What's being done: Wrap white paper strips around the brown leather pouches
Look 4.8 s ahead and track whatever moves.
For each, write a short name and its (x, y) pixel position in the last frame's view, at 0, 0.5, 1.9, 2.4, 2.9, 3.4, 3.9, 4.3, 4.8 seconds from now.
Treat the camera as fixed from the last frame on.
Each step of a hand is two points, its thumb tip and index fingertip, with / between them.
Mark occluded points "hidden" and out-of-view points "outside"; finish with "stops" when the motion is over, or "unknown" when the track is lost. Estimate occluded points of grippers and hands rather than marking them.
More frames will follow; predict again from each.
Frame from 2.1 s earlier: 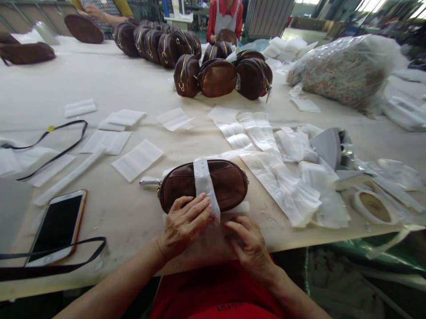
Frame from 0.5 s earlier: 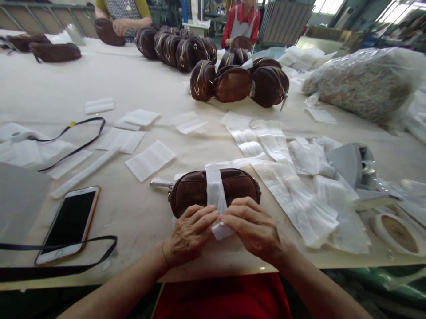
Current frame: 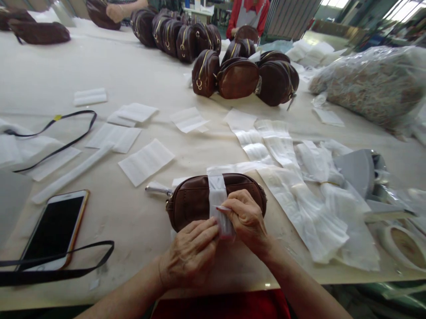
brown leather pouch: (216, 200) (232, 209) (260, 240) (250, 232) (249, 233) (228, 247) (177, 220) (169, 212) (191, 223)
left hand: (211, 248)/(221, 246) (228, 232)/(227, 225) (227, 235)/(230, 224) (223, 234)/(227, 222) (223, 233)/(226, 221) (225, 232)/(227, 220) (220, 232)/(226, 221) stops
right hand: (223, 205)/(222, 212) (219, 202)/(223, 207) (411, 189)/(402, 194) outside (413, 235)/(405, 241) (293, 249)/(297, 261) (221, 194)/(222, 198) (217, 195)/(216, 184) (218, 177)/(216, 173)

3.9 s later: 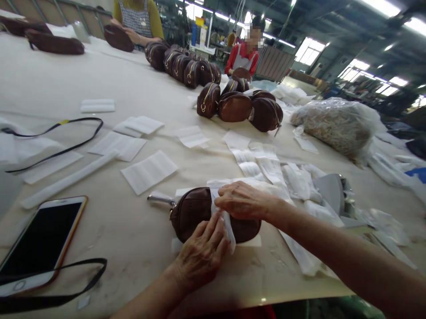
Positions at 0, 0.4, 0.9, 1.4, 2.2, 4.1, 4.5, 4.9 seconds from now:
brown leather pouch: (216, 215) (219, 218) (214, 214) (212, 209) (203, 216) hidden hidden (400, 180)
brown leather pouch: (208, 100) (208, 100) (208, 100) (208, 100) (208, 100) (209, 100) (224, 122) (250, 207)
white paper strip: (220, 213) (220, 213) (220, 211) (220, 206) (225, 220) hidden hidden hidden
translucent white paper strip: hidden hidden hidden hidden hidden hidden (206, 124) (236, 234)
left hand: (224, 242)/(228, 232) (224, 243)/(227, 232) (224, 242)/(226, 231) (228, 245)/(228, 237) (223, 259)/(229, 245) unknown
right hand: (224, 206)/(224, 210) (219, 207)/(218, 196) (220, 190)/(218, 186) (230, 229)/(216, 223) (237, 210)/(238, 204) (201, 102)/(209, 95) (232, 121)/(233, 112) (279, 220)/(276, 206)

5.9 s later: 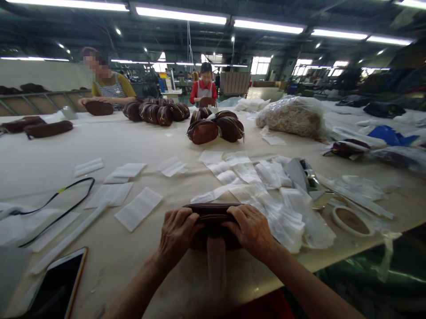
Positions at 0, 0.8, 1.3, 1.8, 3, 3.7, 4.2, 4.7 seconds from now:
brown leather pouch: (213, 226) (194, 222) (155, 236) (174, 227) (198, 219) (198, 223) (216, 224) (212, 223)
long white foam strip: (70, 237) (70, 237) (70, 237) hidden (210, 213) (204, 214) (210, 212) (213, 213)
translucent white paper strip: (217, 264) (215, 255) (202, 265) (206, 267) (209, 265) (210, 265) (216, 262) (213, 257)
left hand: (201, 221)/(198, 217) (200, 210)/(195, 203) (155, 207)/(158, 205) unknown
right hand: (223, 221)/(227, 214) (217, 212)/(223, 203) (209, 221)/(213, 212) (210, 223)/(214, 213) (219, 224)/(218, 209) (209, 219)/(206, 206) (248, 207)/(243, 197) (354, 211)/(351, 214)

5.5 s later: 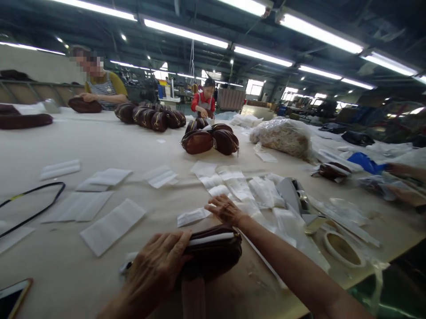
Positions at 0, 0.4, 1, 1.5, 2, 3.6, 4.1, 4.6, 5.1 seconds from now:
brown leather pouch: (194, 256) (186, 257) (187, 262) (187, 259) (183, 265) (183, 303) (180, 302) (180, 272) (182, 275)
long white foam strip: (208, 238) (203, 240) (204, 244) (206, 240) hidden (204, 291) hidden hidden hidden
white paper strip: (196, 215) (215, 197) (247, 182) (256, 177) (167, 241) (181, 299) outside (182, 270) (180, 269)
translucent white paper strip: (194, 298) (192, 299) (193, 298) (193, 299) (191, 308) hidden hidden hidden hidden
left hand: (188, 249)/(192, 232) (187, 252)/(190, 234) (187, 252)/(190, 234) (186, 252)/(190, 234) (183, 255)/(176, 244) (171, 302)/(193, 281) (167, 254)/(179, 229) (182, 245)/(185, 240) (182, 243)/(184, 238)
right hand: (212, 212)/(206, 209) (206, 201)/(213, 202) (239, 174)/(250, 176) (242, 165)/(247, 168) (181, 235)/(180, 243) (205, 260)/(186, 249) unknown

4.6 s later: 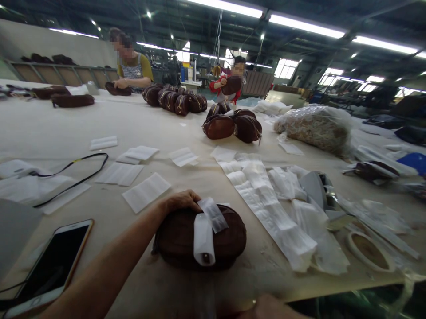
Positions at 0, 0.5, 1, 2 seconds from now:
white paper strip: (206, 233) (206, 232) (204, 235) (203, 243)

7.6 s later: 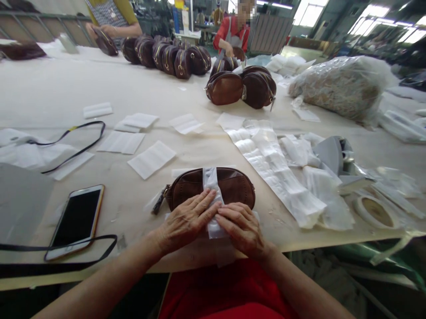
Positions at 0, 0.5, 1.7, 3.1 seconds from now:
translucent white paper strip: (225, 253) (225, 253) (225, 253) (216, 248)
left hand: (205, 215)/(219, 204) (212, 224)/(221, 211) (213, 218)/(220, 214) (220, 224)/(222, 215)
right hand: (226, 224)/(215, 219) (223, 226)/(215, 222) (248, 251)/(234, 238) (229, 262)/(217, 259)

